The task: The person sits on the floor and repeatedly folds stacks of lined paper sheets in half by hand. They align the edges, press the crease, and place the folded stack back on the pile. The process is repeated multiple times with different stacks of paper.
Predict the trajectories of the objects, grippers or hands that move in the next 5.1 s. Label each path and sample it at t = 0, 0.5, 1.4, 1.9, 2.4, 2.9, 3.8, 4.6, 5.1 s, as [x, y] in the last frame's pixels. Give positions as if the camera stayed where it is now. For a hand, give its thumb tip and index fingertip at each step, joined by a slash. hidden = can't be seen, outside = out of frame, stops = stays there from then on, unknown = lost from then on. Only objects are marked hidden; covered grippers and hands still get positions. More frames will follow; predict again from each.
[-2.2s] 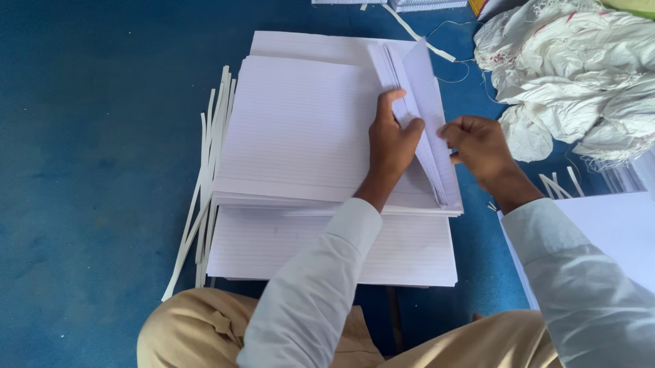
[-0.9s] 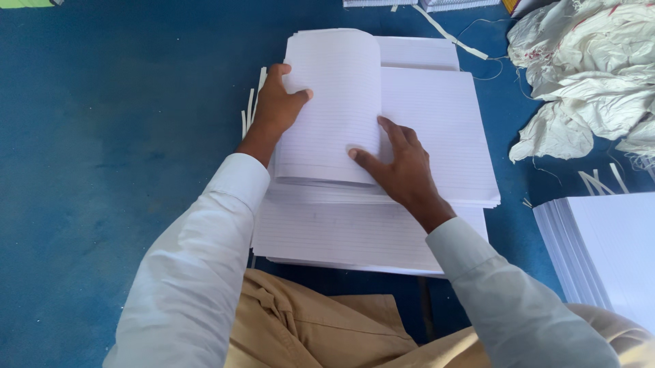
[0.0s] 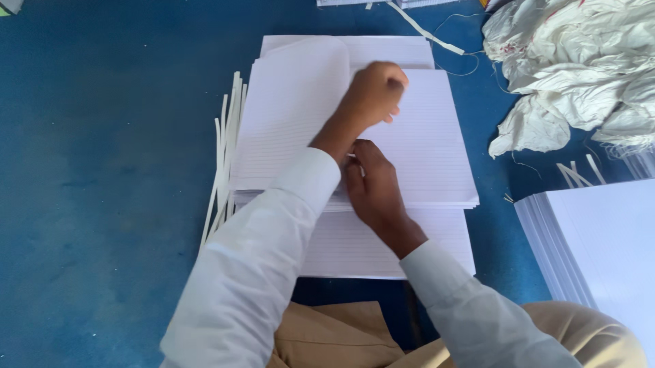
sheaf of lined paper: hidden hidden [410, 144] [414, 144] [413, 141] [419, 142] [427, 143] [425, 145] [424, 134]
left hand: [397, 84]/[404, 89] [399, 125]/[400, 131] [405, 137]/[405, 139] [413, 135]/[416, 139] [419, 131]/[422, 131] [424, 133]/[418, 133] [428, 122]/[426, 127] [426, 124]/[427, 126] [433, 115]/[431, 128]
right hand: [353, 162]/[347, 151] [452, 179]/[458, 178] [465, 181]/[475, 189] [464, 182]/[474, 180] [466, 178]/[476, 177] [473, 177]/[481, 193] [477, 181]/[479, 199] [475, 184]/[483, 198] [469, 161]/[473, 169]

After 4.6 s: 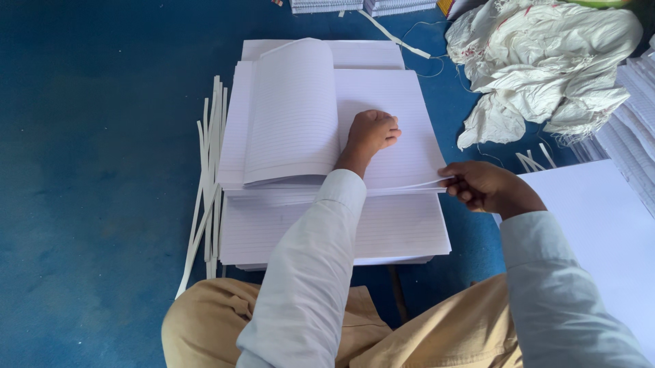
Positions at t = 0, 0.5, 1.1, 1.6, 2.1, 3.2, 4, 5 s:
sheaf of lined paper: [394, 138] [393, 128] [403, 120] [397, 115] stops
left hand: [394, 119]/[395, 121] [400, 110]/[399, 123] [357, 90]/[379, 107] [345, 95]/[364, 102] [343, 95]/[361, 101] [376, 94]/[368, 98] [388, 103]/[366, 99] [399, 106]/[387, 101]
right hand: [441, 172]/[448, 185] [435, 151]/[439, 158] [401, 177]/[407, 181] [405, 187]/[414, 190] [407, 188]/[418, 190] [415, 191]/[423, 193] stops

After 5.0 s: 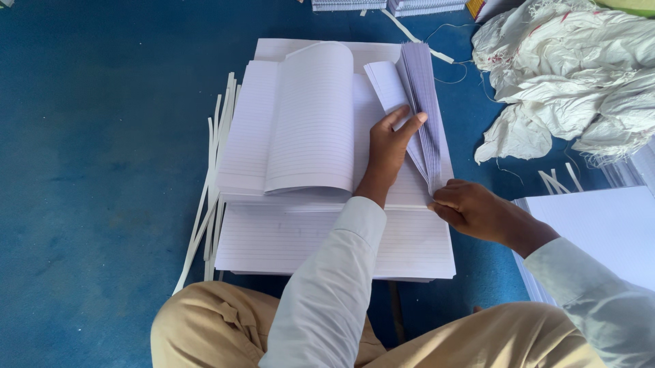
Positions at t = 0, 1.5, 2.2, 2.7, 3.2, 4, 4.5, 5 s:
sheaf of lined paper: [417, 121] [418, 122] [417, 124] [417, 124] [418, 124] [420, 124] [426, 168] [429, 173]
left hand: [423, 115]/[410, 108] [411, 130]/[387, 93] [425, 120]/[411, 110] [420, 122]/[416, 110] [416, 122]/[413, 112] [425, 124]/[411, 111] [402, 151]/[393, 135] [402, 153]/[396, 134]

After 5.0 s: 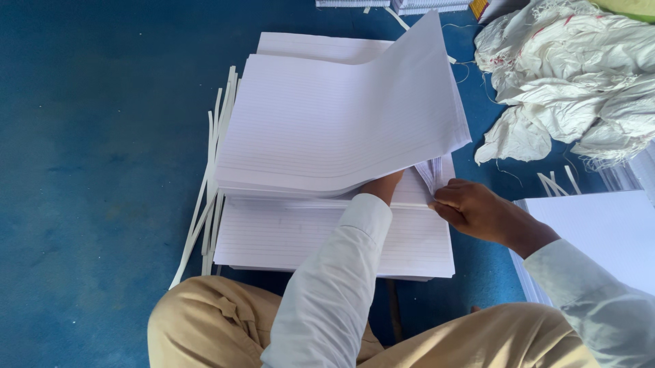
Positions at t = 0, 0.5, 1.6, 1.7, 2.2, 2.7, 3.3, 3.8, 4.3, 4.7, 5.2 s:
sheaf of lined paper: [428, 172] [431, 177] [443, 185] [448, 182] [345, 127] [344, 126] [376, 122] [359, 110] [323, 109] [311, 116] [306, 111]
left hand: [401, 151]/[395, 133] [407, 137]/[394, 123] [429, 155]/[426, 154] [441, 173]/[442, 155] [412, 178]/[418, 185] [422, 185]/[445, 212] [433, 174]/[403, 138] [371, 157]/[373, 153] [324, 157]/[323, 153] [342, 180]/[334, 215] [445, 104]/[435, 113]
right hand: [434, 210]/[444, 211] [427, 202]/[458, 189] [456, 164]/[448, 156] [454, 162]/[445, 155] [463, 141]/[444, 156] [447, 153]/[444, 147] [430, 120]/[454, 74] [374, 116]/[391, 86] [353, 154]/[361, 126] [339, 164]/[349, 130] [335, 177]/[342, 151]

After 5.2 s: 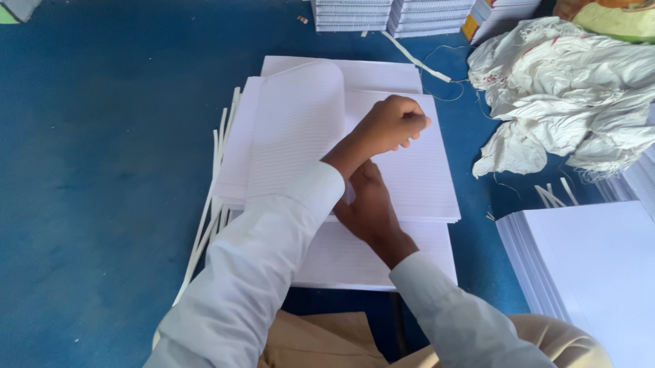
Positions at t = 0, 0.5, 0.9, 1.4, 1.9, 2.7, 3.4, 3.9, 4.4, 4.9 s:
sheaf of lined paper: hidden hidden [394, 159] [393, 158] [397, 156] [400, 157] [399, 156] [400, 155] [404, 152] [420, 143]
left hand: [429, 121]/[422, 129] [406, 138]/[408, 144] [406, 143]/[407, 149] [407, 141]/[407, 147] [408, 141]/[410, 147] [415, 130]/[404, 124] [401, 113]/[397, 123] [403, 114]/[402, 123] [403, 114]/[402, 123] [391, 108]/[391, 120]
right hand: [327, 192]/[333, 167] [372, 194]/[368, 184] [435, 188]/[449, 185] [439, 190]/[452, 203] [448, 190]/[451, 208] [438, 187]/[450, 208] [441, 189]/[448, 198] [453, 197]/[458, 215] [431, 187]/[435, 191] [427, 211]/[435, 220]

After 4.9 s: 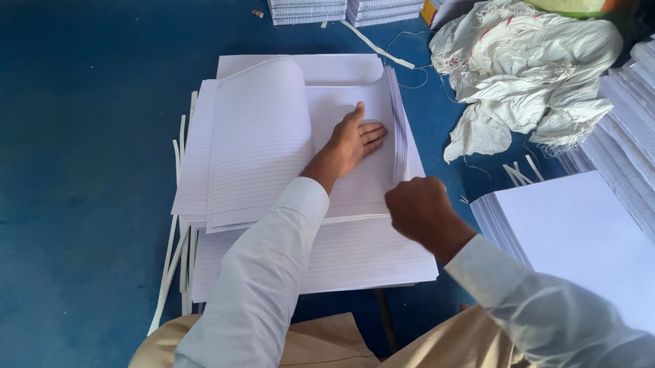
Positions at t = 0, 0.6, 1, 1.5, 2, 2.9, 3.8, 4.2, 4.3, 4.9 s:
sheaf of lined paper: [391, 138] [384, 133] [386, 128] stops
left hand: [359, 103]/[360, 115] [341, 101]/[364, 116] [348, 99]/[355, 105] [379, 112]/[353, 105] [378, 114]/[355, 105] [376, 120]/[367, 104] [385, 119]/[380, 109] [378, 122]/[368, 102] [370, 127]/[352, 88] [378, 119]/[381, 120]
right hand: [404, 206]/[412, 214] [400, 216]/[416, 217] stops

